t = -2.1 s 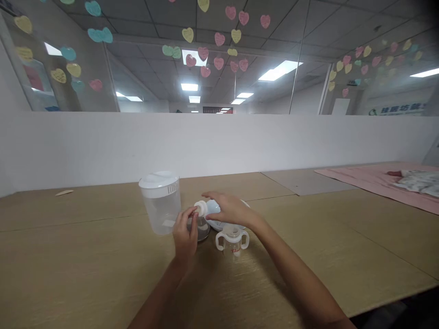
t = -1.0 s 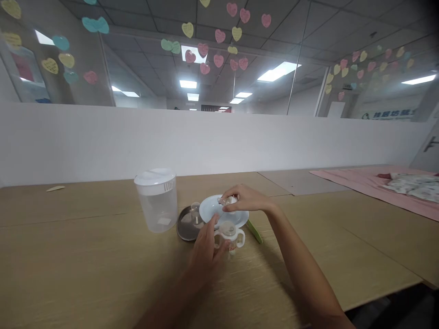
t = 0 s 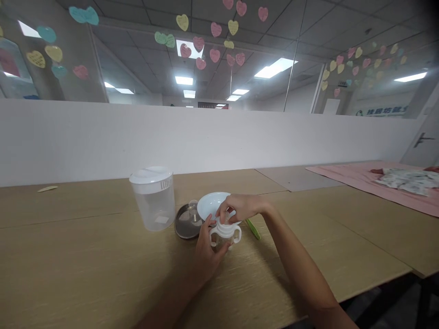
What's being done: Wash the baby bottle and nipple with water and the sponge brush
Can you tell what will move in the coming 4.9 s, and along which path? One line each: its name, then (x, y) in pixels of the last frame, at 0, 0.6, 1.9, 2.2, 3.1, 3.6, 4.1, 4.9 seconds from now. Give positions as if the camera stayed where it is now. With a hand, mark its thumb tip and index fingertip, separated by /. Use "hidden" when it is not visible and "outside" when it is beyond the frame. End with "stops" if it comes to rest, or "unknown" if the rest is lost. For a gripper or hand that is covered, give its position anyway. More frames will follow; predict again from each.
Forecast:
clear bottle cap: (193, 211) (193, 211) (193, 211) (193, 211) (195, 213) (188, 218) (223, 219) (224, 222)
left hand: (227, 241)/(213, 217) (228, 242)/(217, 220) (227, 241)/(218, 223) (226, 241)/(217, 222) (191, 211)/(195, 199) (187, 217)/(187, 214) (220, 222)/(223, 209) (221, 234)/(218, 216)
right hand: (231, 223)/(224, 227) (234, 216)/(216, 222) (218, 227)/(218, 210) (225, 231)/(223, 211) (218, 230)/(222, 217) (218, 231)/(224, 214) (242, 222)/(236, 219) (225, 228)/(227, 213)

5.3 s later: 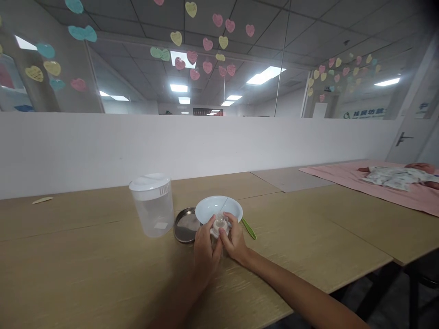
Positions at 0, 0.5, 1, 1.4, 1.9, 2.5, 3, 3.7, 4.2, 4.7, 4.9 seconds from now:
left hand: (219, 235)/(215, 218) (220, 237)/(216, 219) (220, 237)/(215, 218) (221, 237)/(216, 218) (221, 239)/(216, 218) (221, 238)/(216, 218) (222, 238)/(216, 218) (216, 238)/(217, 227) (216, 236)/(218, 235) (212, 239)/(214, 239) (211, 240)/(214, 242)
right hand: (222, 229)/(224, 215) (221, 226)/(219, 211) (224, 229)/(223, 218) (233, 236)/(229, 240) (228, 237)/(224, 240) (228, 241)/(225, 243) (233, 235)/(232, 239) (231, 233)/(225, 233) (227, 239)/(221, 235) (226, 252)/(215, 241) (225, 255)/(214, 245)

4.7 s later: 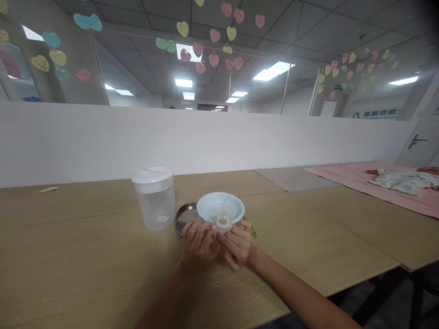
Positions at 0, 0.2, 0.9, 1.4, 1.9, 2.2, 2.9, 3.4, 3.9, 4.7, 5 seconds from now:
left hand: (213, 234)/(215, 235) (212, 236)/(215, 238) (213, 242)/(214, 241) (215, 241)/(218, 240) (215, 239)/(218, 239) (215, 239)/(218, 238) (219, 235)/(218, 221) (219, 234)/(219, 220) (219, 234)/(219, 220) (219, 234)/(217, 219) (217, 233)/(211, 216)
right hand: (227, 248)/(216, 237) (225, 251)/(215, 241) (226, 237)/(225, 241) (232, 243)/(233, 246) (232, 242)/(237, 247) (233, 239)/(239, 245) (234, 241)/(237, 245) (234, 241)/(240, 245) (235, 242)/(241, 245) (235, 239)/(239, 243) (234, 237)/(237, 242)

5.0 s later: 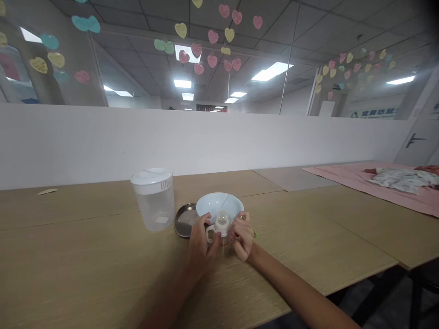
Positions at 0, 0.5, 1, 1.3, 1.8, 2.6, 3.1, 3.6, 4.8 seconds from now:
clear bottle cap: (223, 218) (224, 219) (223, 220) (224, 220) (225, 219) (238, 205) (225, 212) hidden hidden
left hand: (217, 233)/(210, 217) (223, 237)/(216, 217) (224, 237)/(217, 218) (223, 239)/(216, 218) (224, 237)/(218, 220) (227, 239)/(219, 219) stops
right hand: (233, 238)/(236, 242) (223, 227)/(225, 210) (222, 225)/(223, 211) (222, 223)/(224, 209) (222, 229)/(225, 212) (235, 210)/(236, 197) (232, 215)/(226, 218) (221, 229)/(221, 223) (223, 228)/(221, 214)

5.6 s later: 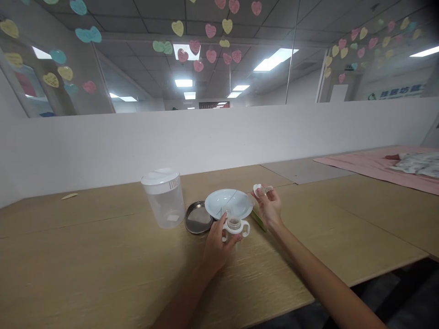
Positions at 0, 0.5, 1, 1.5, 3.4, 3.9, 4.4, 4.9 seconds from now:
bottle nipple with white collar: (260, 190) (247, 196) (242, 201) (246, 203) (230, 212) stops
translucent pitcher with white lid: (163, 198) (163, 198) (163, 198) (163, 198) (163, 197) (166, 198) (193, 198) (195, 197)
left hand: (238, 235)/(228, 214) (238, 236)/(228, 214) (238, 236)/(227, 214) (238, 236)/(227, 214) (178, 213)/(148, 209) (179, 215)/(150, 209) (187, 217)/(179, 199) (186, 217)/(179, 200)
right hand: (259, 189)/(262, 187) (248, 196)/(247, 193) (238, 206)/(239, 199) (239, 205)/(245, 203) (240, 208)/(239, 205) stops

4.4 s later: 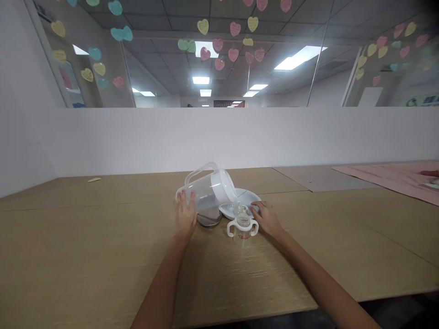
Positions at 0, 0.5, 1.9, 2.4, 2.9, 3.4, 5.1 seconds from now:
translucent pitcher with white lid: (206, 192) (207, 191) (207, 191) (178, 185) (180, 188) stops
left hand: (198, 209)/(192, 192) (198, 209)/(192, 192) (201, 210)/(187, 192) (191, 205)/(163, 198) (191, 206)/(165, 198) (191, 203)/(165, 195) (218, 214)/(224, 208)
right hand: (252, 208)/(251, 207) (251, 208)/(250, 208) (252, 207)/(250, 210) (251, 208)/(250, 211) (251, 206)/(249, 208) (243, 214)/(242, 220) (232, 208)/(230, 205)

